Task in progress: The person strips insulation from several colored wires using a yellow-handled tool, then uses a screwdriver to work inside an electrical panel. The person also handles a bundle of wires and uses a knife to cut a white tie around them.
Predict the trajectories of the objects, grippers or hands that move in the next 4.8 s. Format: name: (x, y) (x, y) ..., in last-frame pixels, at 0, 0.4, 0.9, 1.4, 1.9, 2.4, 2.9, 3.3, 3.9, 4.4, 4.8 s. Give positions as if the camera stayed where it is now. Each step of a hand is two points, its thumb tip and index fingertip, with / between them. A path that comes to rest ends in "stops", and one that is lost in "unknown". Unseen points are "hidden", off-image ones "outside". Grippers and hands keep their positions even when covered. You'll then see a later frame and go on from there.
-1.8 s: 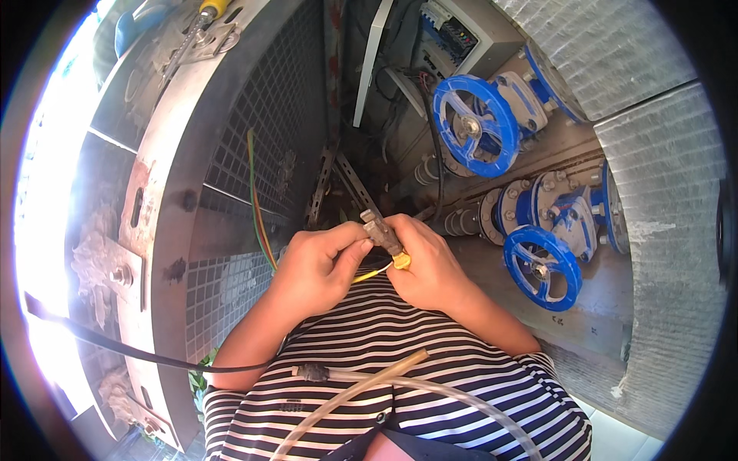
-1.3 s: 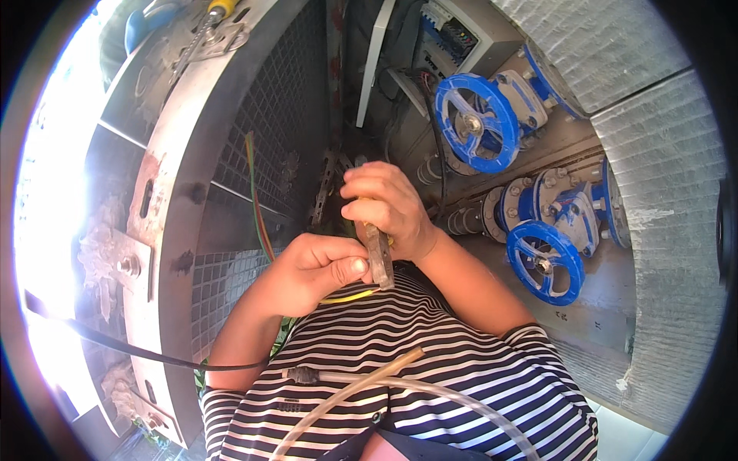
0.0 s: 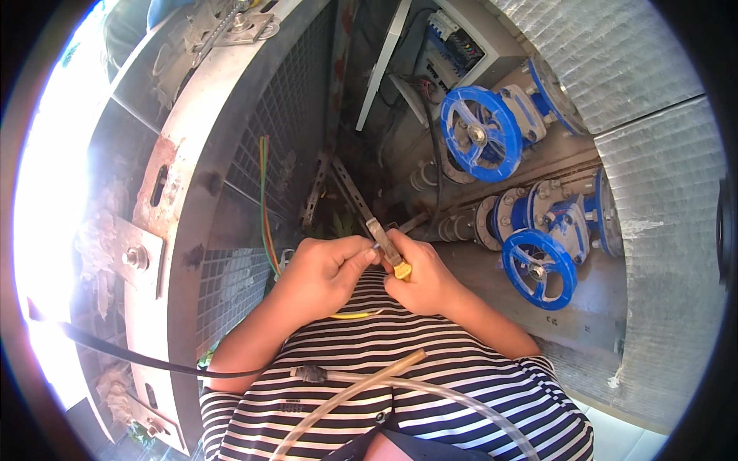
yellow-handled pliers: (390, 251) (388, 302) (523, 296) (399, 247) (286, 181) (401, 213) (429, 226) (435, 233) (404, 235) stops
cable with colored wires: (329, 286) (321, 312) (283, 302) (302, 286) (306, 300) (322, 261) (328, 281) (334, 292) (319, 283) (322, 283) (323, 288)
left hand: (373, 252)/(375, 254) (382, 310)/(368, 318) (316, 321)/(307, 343) (326, 257)/(341, 273) (386, 299)/(385, 305) (307, 254)/(317, 226) (341, 264)/(349, 268) (351, 275)/(358, 276) (346, 248)/(359, 246) (347, 251)/(360, 256) (352, 252)/(362, 260)
right hand: (387, 275)/(382, 255) (380, 328)/(389, 320) (478, 310)/(491, 314) (382, 274)/(369, 242) (258, 195)/(258, 180) (366, 216)/(366, 210) (402, 222)/(399, 218) (409, 232)/(407, 229) (392, 261)/(384, 241) (405, 265)/(399, 247) (403, 254)/(405, 235)

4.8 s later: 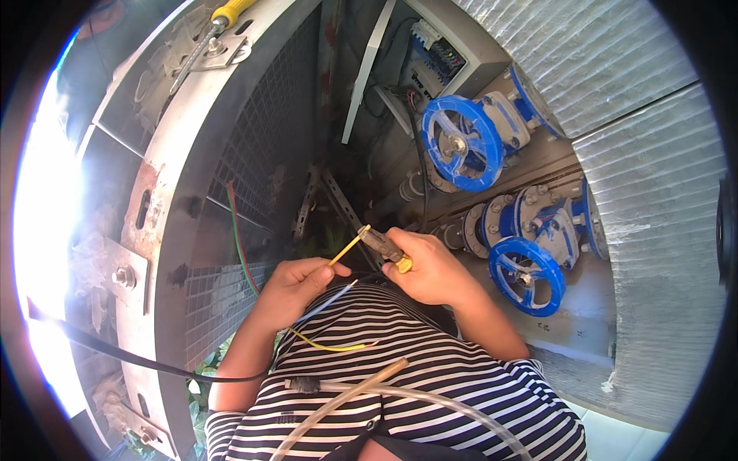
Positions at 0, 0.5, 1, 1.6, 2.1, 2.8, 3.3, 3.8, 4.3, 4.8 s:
yellow-handled pliers: (390, 251) (391, 252) (389, 253) (387, 253) (387, 257) (386, 260) (385, 261) (379, 270) (367, 269) (396, 261)
cable with colored wires: (309, 302) (314, 308) (313, 309) (311, 309) (314, 314) (313, 315) (313, 315) (311, 320) (298, 317) (322, 319)
left hand: (336, 267)/(347, 274) (342, 270)/(352, 274) (338, 269)/(352, 272) (347, 258)/(360, 259) (354, 273)/(365, 269) (352, 276)/(364, 273) (354, 275)/(364, 271) (360, 276)/(365, 279) (355, 286)/(364, 302) (368, 266)/(373, 253)
right hand: (388, 267)/(389, 249) (386, 271)/(388, 253) (383, 272)/(387, 254) (375, 281)/(366, 255) (392, 257)/(382, 228) (385, 268)/(376, 243) (382, 272)/(375, 247) (385, 277)/(377, 260) (350, 259)/(351, 245) (391, 290)/(391, 274)

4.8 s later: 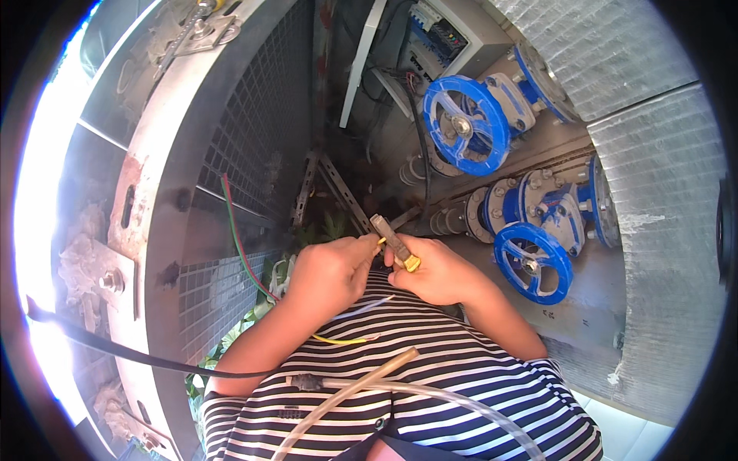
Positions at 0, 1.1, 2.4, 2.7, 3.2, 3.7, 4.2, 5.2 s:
yellow-handled pliers: (398, 248) (385, 254) (392, 318) (397, 325) (414, 321) (462, 281) (433, 176) hidden
cable with colored wires: (323, 311) (308, 311) (293, 330) (279, 324) (267, 326) (353, 324) (317, 317) (337, 291)
left hand: (369, 253)/(373, 241) (371, 268)/(373, 281) (381, 328)/(374, 336) (382, 341)/(373, 348) (396, 335)/(379, 347) (373, 307)/(363, 334) (329, 287)/(351, 298) (350, 271)/(368, 282)
right hand: (393, 278)/(393, 261) (368, 253)/(371, 239) (381, 339)/(391, 326) (392, 353)/(398, 334) (393, 342)/(406, 327) (448, 271)/(462, 272) (400, 211)/(397, 132) unknown

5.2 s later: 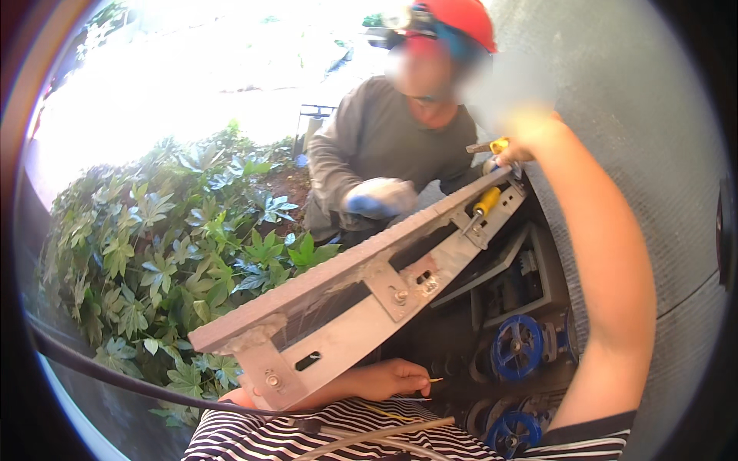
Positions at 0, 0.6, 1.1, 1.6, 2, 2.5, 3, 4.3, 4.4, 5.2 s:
yellow-handled pliers: (496, 146) (470, 145) hidden hidden hidden (455, 128) (456, 134) hidden hidden hidden
cable with colored wires: (406, 392) (413, 387) (410, 387) (414, 383) (414, 383) (414, 385) (411, 378) (398, 378) stops
left hand: (427, 384)/(425, 397) (417, 385)/(414, 400) (414, 386)/(412, 399) (415, 382)/(411, 396) (416, 383)/(412, 396) (416, 384)/(411, 398) (412, 379)/(408, 392) (403, 378)/(402, 391) stops
right hand: (504, 153)/(507, 132) (475, 155)/(487, 148) (474, 156)/(479, 150) (468, 144)/(473, 137) (468, 140)/(472, 135) (472, 135)/(476, 132) (469, 140)/(477, 137) (460, 158)/(466, 155) stops

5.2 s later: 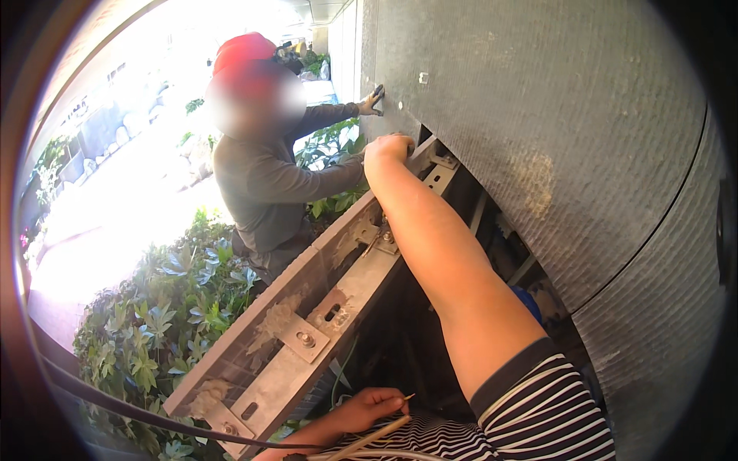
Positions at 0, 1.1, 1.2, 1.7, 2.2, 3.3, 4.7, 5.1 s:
yellow-handled pliers: hidden hidden hidden (365, 159) (367, 159) (369, 161) (376, 170) (373, 173)
cable with colored wires: (400, 401) (416, 404) (415, 404) (415, 405) (414, 407) (414, 409) (421, 405) (420, 405)
left hand: (402, 401)/(408, 413) (416, 403)/(423, 413) (416, 403)/(423, 413) (416, 405)/(422, 415) (415, 404)/(421, 416) (415, 406)/(421, 418) (421, 404)/(427, 415) (420, 404)/(427, 415)

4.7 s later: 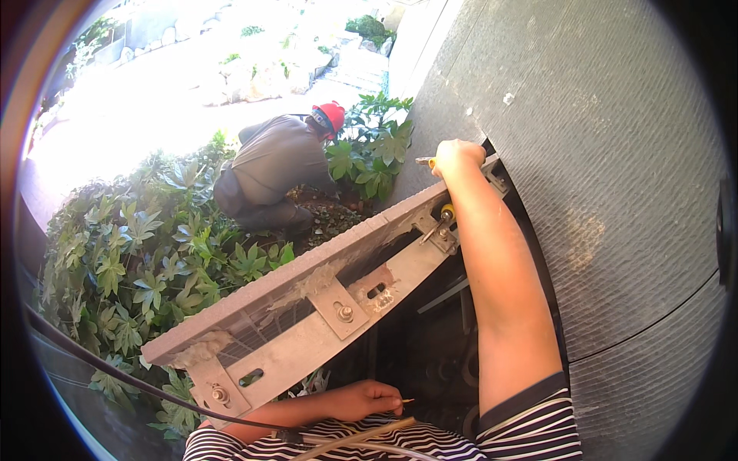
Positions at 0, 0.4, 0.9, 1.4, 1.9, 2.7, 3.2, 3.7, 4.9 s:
yellow-handled pliers: (431, 163) (430, 164) (427, 162) (428, 162) (431, 144) (501, 155) (435, 345) (399, 352) (423, 360)
cable with colored wires: (398, 403) (397, 404) (398, 404) (397, 405) (394, 405) (370, 406) (375, 403) (387, 420) (387, 387)
left hand: (400, 403)/(399, 414) (399, 402)/(399, 414) (400, 403)/(398, 416) (400, 404)/(398, 416) (396, 404)/(395, 416) (393, 398)/(392, 410) (405, 392)/(402, 402) (435, 415)/(428, 425) (416, 364)/(418, 348)
right hand: (441, 170)/(451, 161) (445, 169)/(450, 163) (444, 170)/(450, 162) (444, 169)/(450, 162) (437, 156)/(452, 144) (484, 155)/(499, 148) (418, 345)/(421, 341) (382, 360)/(373, 350) (402, 361)/(398, 354)

